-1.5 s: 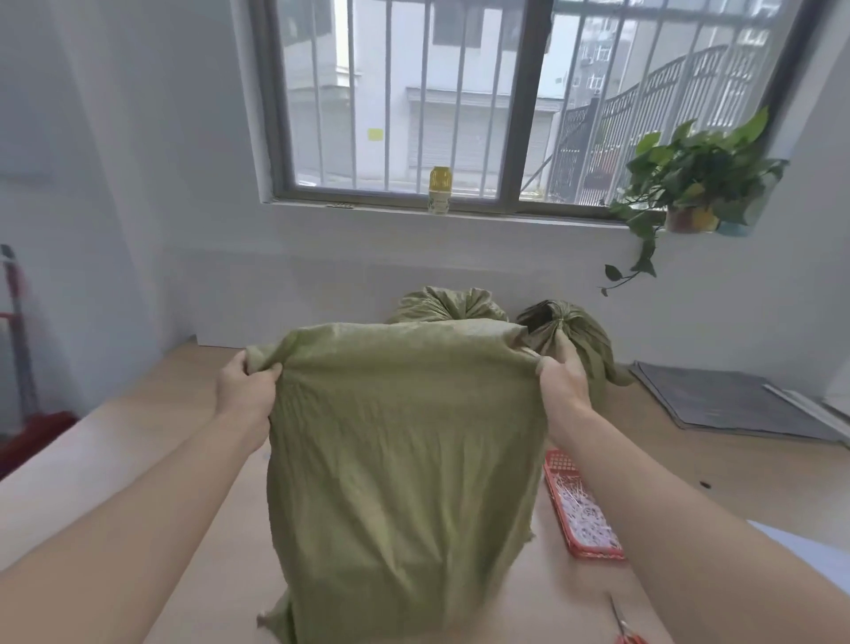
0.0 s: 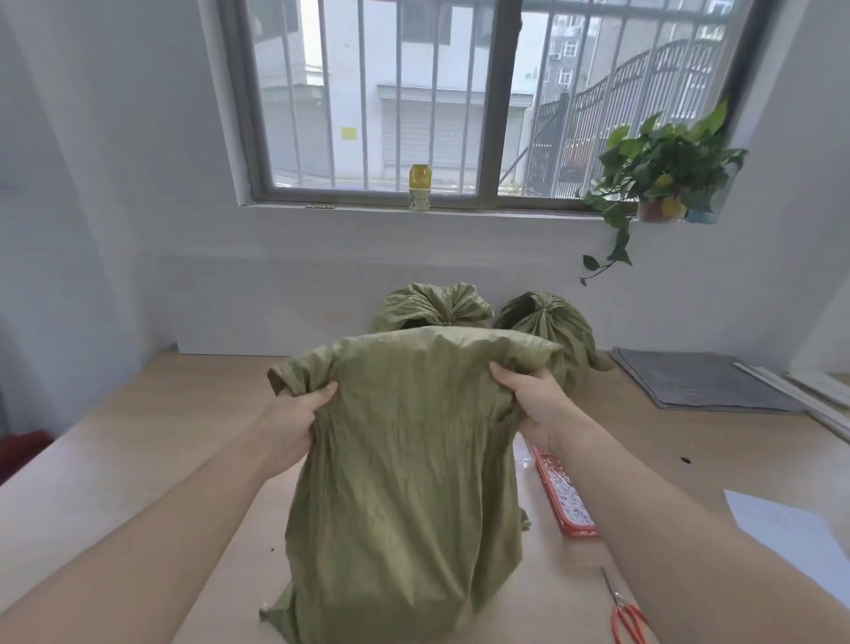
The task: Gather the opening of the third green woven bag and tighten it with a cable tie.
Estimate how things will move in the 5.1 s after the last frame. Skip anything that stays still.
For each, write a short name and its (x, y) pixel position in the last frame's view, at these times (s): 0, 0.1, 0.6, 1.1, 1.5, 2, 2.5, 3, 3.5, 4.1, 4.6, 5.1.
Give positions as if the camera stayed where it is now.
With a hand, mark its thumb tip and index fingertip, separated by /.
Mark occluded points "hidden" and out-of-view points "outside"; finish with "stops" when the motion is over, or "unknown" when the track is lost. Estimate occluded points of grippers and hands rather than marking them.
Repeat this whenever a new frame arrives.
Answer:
left hand: (338, 388)/(347, 380) (324, 385)/(332, 373) (330, 395)/(330, 378) (331, 383)/(336, 404) (333, 383)/(339, 406) (351, 373)/(361, 387) (375, 406)/(373, 413) (374, 394)/(364, 391) (387, 383)/(371, 381) (403, 397)/(389, 391) (388, 403)/(384, 427) (400, 397)/(407, 406)
right hand: (486, 370)/(486, 362) (494, 364)/(503, 348) (498, 366)/(502, 363) (502, 355)/(497, 362) (512, 352)/(505, 366) (469, 379)/(484, 376) (467, 384)/(471, 373) (471, 375)/(471, 367) (441, 385)/(475, 369) (450, 383)/(457, 376) (437, 383)/(445, 372) (418, 389)/(425, 379)

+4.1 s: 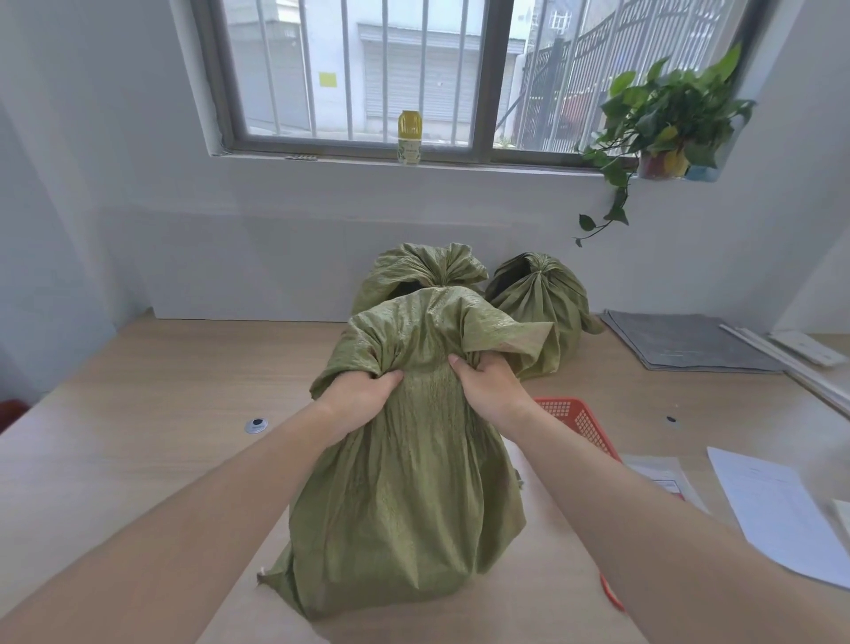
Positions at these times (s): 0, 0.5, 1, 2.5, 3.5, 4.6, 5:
green woven bag: (412, 454) (404, 461) (405, 460) (395, 455) (399, 451) (364, 481) (406, 493)
left hand: (401, 365)/(385, 358) (385, 372)/(381, 396) (398, 366)/(405, 374) (403, 327)/(408, 341) (444, 414)/(421, 392) (413, 419)/(436, 435) (467, 433)/(458, 438)
right hand: (451, 350)/(457, 342) (437, 350)/(444, 338) (417, 357)/(423, 346) (387, 372)/(397, 375) (398, 336)/(389, 351) (482, 420)/(470, 424) (537, 455)/(526, 446)

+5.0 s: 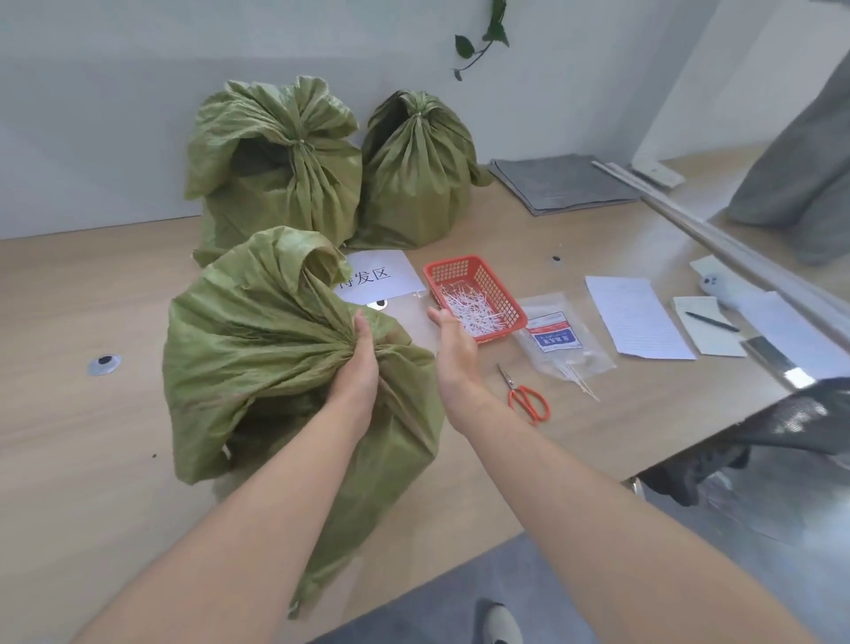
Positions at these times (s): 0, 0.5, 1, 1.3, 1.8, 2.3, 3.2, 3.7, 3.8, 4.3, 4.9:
green woven bag: (303, 392) (376, 393) (397, 394) (420, 395) (457, 393) (448, 388) (434, 396) (424, 378) (412, 375) (367, 374) (385, 364)
white cable tie: hidden hidden hidden hidden hidden (584, 378) (586, 373) (567, 357) (560, 344) (454, 291) (416, 290)
left hand: (360, 311)/(352, 319) (454, 329)/(434, 358) (500, 352)/(463, 352) (524, 361)/(490, 358) (547, 367)/(522, 365) (538, 364)/(509, 372) (526, 366)/(494, 376) (514, 324)/(466, 335) (498, 318)/(449, 330) (394, 294)/(347, 311) (385, 281)/(403, 291)
right hand: (440, 316)/(428, 310) (527, 328)/(508, 322) (569, 353)/(551, 346) (578, 377)/(562, 388) (576, 386)/(568, 392) (592, 406)/(584, 401) (596, 389)/(592, 390) (581, 361)/(579, 364) (574, 350)/(573, 353) (499, 299)/(497, 312) (455, 301)/(446, 304)

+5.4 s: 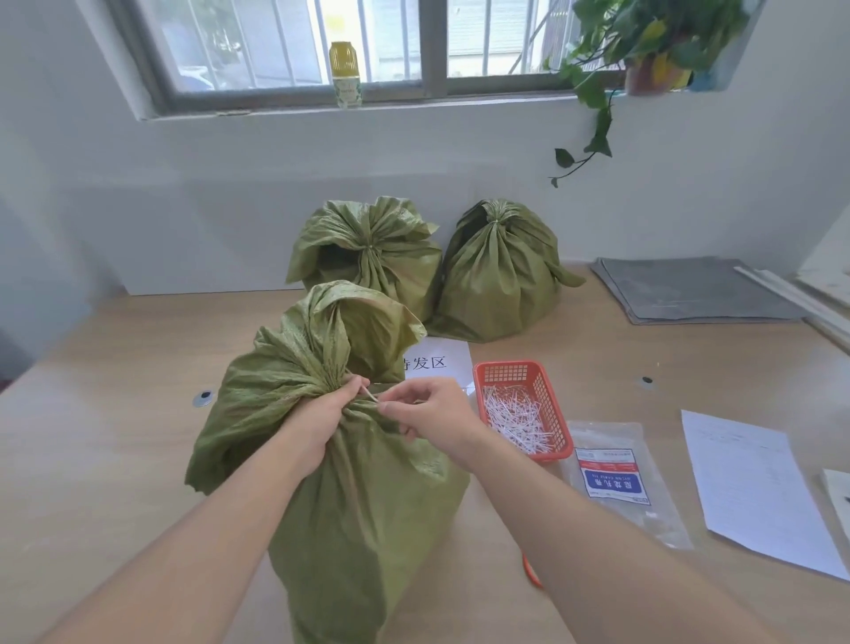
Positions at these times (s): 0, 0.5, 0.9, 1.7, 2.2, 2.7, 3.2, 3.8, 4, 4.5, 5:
green woven bag: (343, 451) (318, 437) (309, 436) (292, 443) (294, 449) (297, 457) (296, 459) (299, 459) stops
white cable tie: (372, 396) (348, 384) (354, 383) (329, 401) (306, 405) hidden hidden hidden (288, 406) stops
left hand: (362, 379)/(369, 388) (340, 364)/(344, 373) (339, 370)/(345, 376) (312, 397)/(308, 377) (301, 406)/(289, 381) (293, 412)/(291, 401) (252, 407)/(257, 422) (278, 401)/(267, 408) (284, 416)/(280, 411) (278, 407)/(280, 405) (280, 407)/(282, 406)
right hand: (381, 409)/(382, 407) (348, 398)/(359, 401) (357, 390)/(356, 389) (338, 394)/(323, 406) (309, 402)/(304, 402) (318, 415)/(277, 391) (311, 414)/(263, 388) (296, 400)/(275, 395) (295, 402)/(291, 400) stops

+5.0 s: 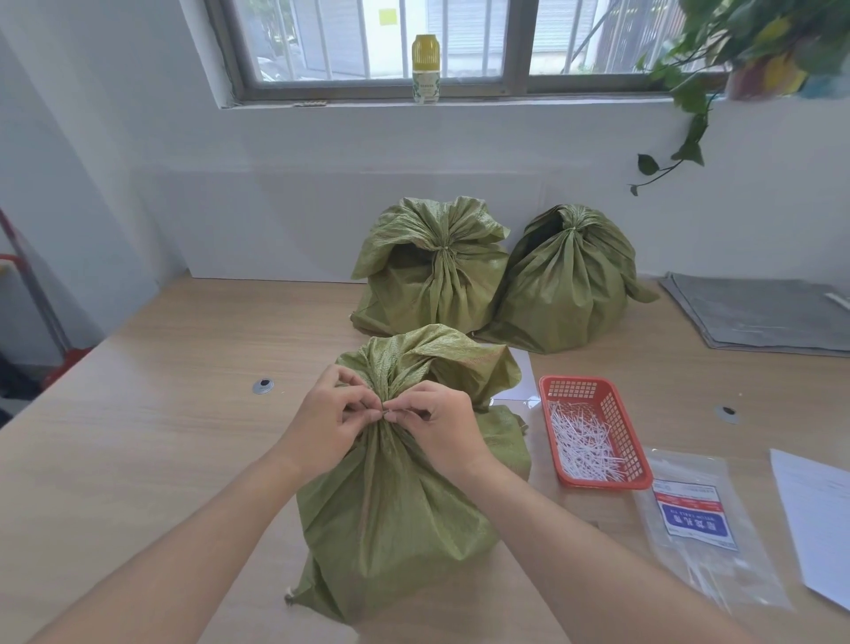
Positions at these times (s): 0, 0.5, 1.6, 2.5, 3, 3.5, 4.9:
green woven bag: (398, 467) (399, 469) (399, 472) (404, 473) (409, 484) (409, 485) (388, 456)
white cable tie: (382, 410) (388, 408) (386, 407) (389, 406) (398, 421) (402, 418) (396, 424)
left hand: (374, 414)/(379, 413) (382, 412)/(382, 409) (379, 412)/(371, 414) (389, 409)/(387, 408) (393, 422)/(384, 428) (386, 413)/(391, 419) (501, 541)/(518, 530)
right hand: (389, 415)/(388, 407) (396, 409)/(395, 406) (400, 402)/(397, 407) (392, 407)/(399, 427) (398, 418)/(416, 429) (444, 369)/(417, 390) (599, 565)/(552, 555)

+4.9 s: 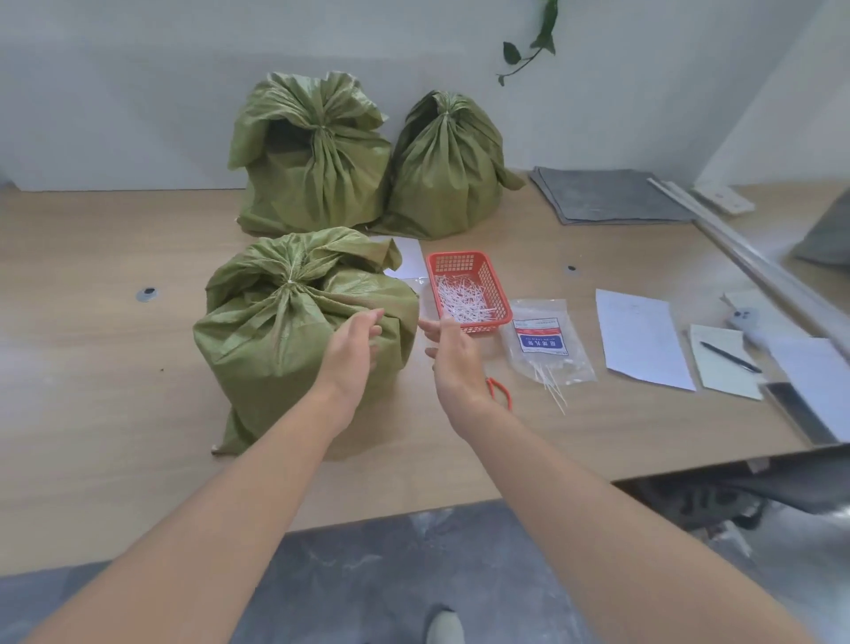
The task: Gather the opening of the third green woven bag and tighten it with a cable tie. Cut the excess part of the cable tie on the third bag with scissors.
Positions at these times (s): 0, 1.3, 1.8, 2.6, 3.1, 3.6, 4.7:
orange-handled scissors: (495, 389) (492, 378) (484, 384) (495, 318) (524, 247) (562, 113) (284, 158)
left hand: (373, 313)/(389, 312) (461, 368)/(466, 373) (459, 367)/(465, 373) (468, 308)/(466, 312) (480, 232)/(481, 237) (492, 80)/(455, 100) (198, 140)/(237, 155)
right hand: (446, 323)/(416, 326) (491, 388)/(490, 390) (486, 396)/(496, 395) (487, 325)/(482, 334) (506, 245)/(497, 264) (522, 121)/(506, 147) (293, 160)/(298, 188)

